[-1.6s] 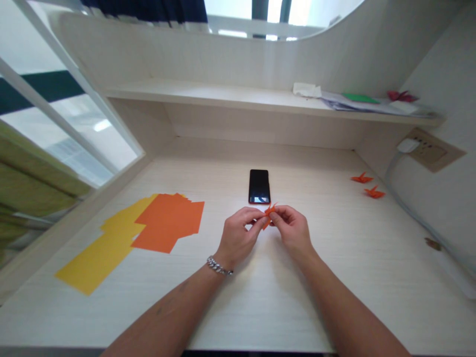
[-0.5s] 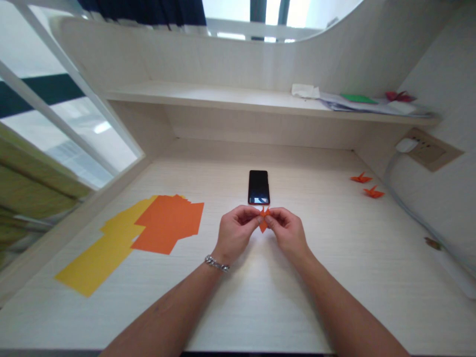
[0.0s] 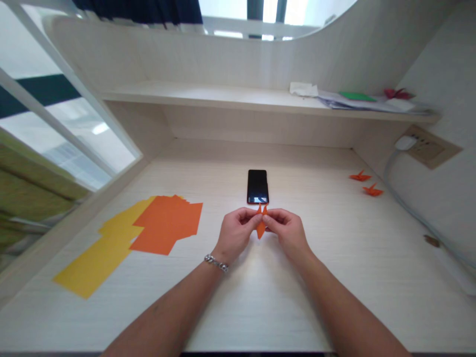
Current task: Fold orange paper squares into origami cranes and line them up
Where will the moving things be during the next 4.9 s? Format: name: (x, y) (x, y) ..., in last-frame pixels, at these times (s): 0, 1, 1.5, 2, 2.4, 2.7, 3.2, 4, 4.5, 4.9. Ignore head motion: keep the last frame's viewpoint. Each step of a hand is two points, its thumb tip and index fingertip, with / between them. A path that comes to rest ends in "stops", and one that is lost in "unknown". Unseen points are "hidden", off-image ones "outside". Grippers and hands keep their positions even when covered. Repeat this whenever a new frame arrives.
partly folded orange paper crane: (261, 223) (264, 227) (266, 231) (265, 234) (265, 235) (265, 234) (264, 222) (266, 221) (266, 223) (267, 227)
left hand: (264, 218)/(264, 217) (269, 223)/(268, 223) (271, 226)/(271, 226) (272, 228)/(271, 228) (272, 228)/(270, 230) (271, 229)/(269, 230) (260, 226)/(263, 227) (259, 226)/(261, 229) (261, 227)/(263, 231) (262, 230)/(264, 234)
right hand: (264, 217)/(263, 214) (267, 213)/(265, 214) (269, 213)/(268, 216) (267, 218)/(269, 212) (267, 219)/(270, 214) (267, 219)/(271, 214) (270, 224)/(268, 223) (270, 224)/(270, 219) (270, 223)/(269, 224) (270, 226)/(267, 224)

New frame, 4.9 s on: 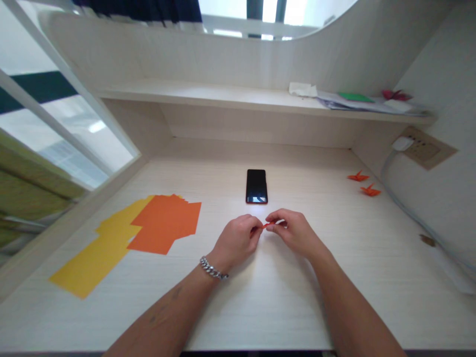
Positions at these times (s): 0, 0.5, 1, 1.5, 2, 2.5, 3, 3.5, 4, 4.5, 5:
partly folded orange paper crane: (266, 226) (266, 227) (263, 230) (261, 234) (261, 233) (255, 216) (260, 213) (274, 214) (263, 216) (261, 214) (262, 219)
left hand: (261, 230)/(263, 233) (265, 230)/(267, 234) (269, 227)/(268, 234) (270, 229)/(267, 234) (269, 226)/(267, 226) (258, 213)/(255, 213) (255, 208)/(256, 213) (267, 222)/(271, 228) (264, 219)/(262, 217) (262, 219)/(257, 213) (263, 222)/(261, 216)
right hand: (268, 226)/(266, 224) (269, 226)/(266, 228) (266, 225)/(269, 216) (269, 216)/(270, 210) (264, 215)/(262, 219) (256, 222)/(258, 225) (270, 211)/(268, 211) (286, 202)/(290, 197) (264, 217)/(265, 213) (262, 220)/(265, 215) (263, 222)/(263, 217)

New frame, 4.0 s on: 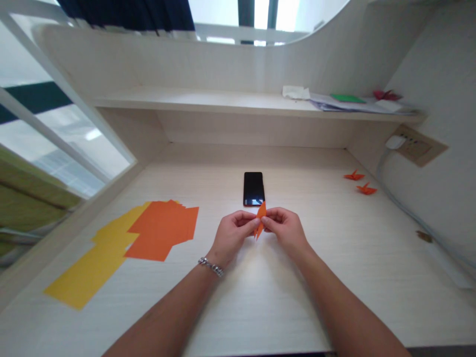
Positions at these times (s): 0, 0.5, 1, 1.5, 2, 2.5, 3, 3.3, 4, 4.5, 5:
partly folded orange paper crane: (260, 218) (259, 216) (260, 221) (260, 223) (258, 223) (258, 224) (259, 211) (259, 219) (259, 230) stops
left hand: (261, 221)/(259, 219) (259, 221)/(255, 215) (260, 224)/(258, 218) (259, 226)/(258, 223) (259, 225)/(253, 218) (259, 224)/(248, 215) (257, 220)/(256, 215) (258, 222)/(258, 216) (259, 226)/(259, 222) (260, 225)/(256, 221) (259, 226)/(254, 220)

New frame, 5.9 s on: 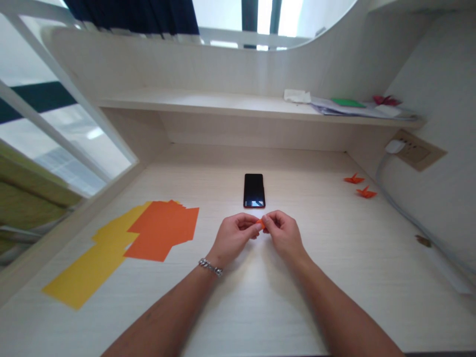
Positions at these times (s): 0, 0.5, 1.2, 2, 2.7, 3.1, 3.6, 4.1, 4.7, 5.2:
partly folded orange paper crane: (260, 224) (260, 221) (257, 216) (257, 214) (256, 214) (256, 213) (259, 216) (260, 222) (260, 227) (261, 231)
left hand: (262, 225)/(261, 222) (261, 223)/(262, 221) (262, 225)/(259, 220) (260, 221)/(259, 218) (256, 218)/(260, 215) (257, 218)/(259, 215) (257, 219)/(256, 215) (258, 223)/(255, 212) (261, 224)/(256, 215) (262, 227)/(257, 219)
right hand: (264, 218)/(262, 223) (264, 219)/(264, 219) (261, 219)/(261, 220) (259, 224)/(259, 219) (258, 221)/(258, 217) (260, 222)/(259, 217) (261, 222)/(262, 213) (261, 219)/(259, 219) (259, 222)/(260, 221) (260, 222)/(262, 224)

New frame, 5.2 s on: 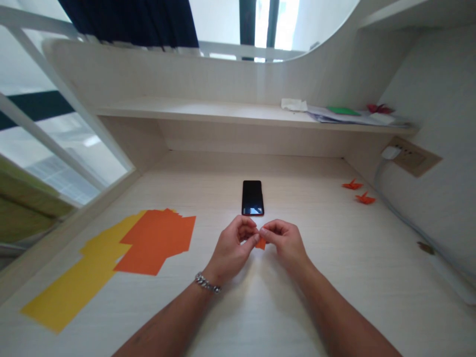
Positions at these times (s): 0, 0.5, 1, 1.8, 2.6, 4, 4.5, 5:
partly folded orange paper crane: (260, 241) (262, 233) (255, 226) (254, 229) (258, 234) stops
left hand: (261, 236)/(256, 229) (264, 237)/(257, 225) (259, 232)/(255, 223) (255, 227)/(256, 223) (260, 234)/(261, 228) stops

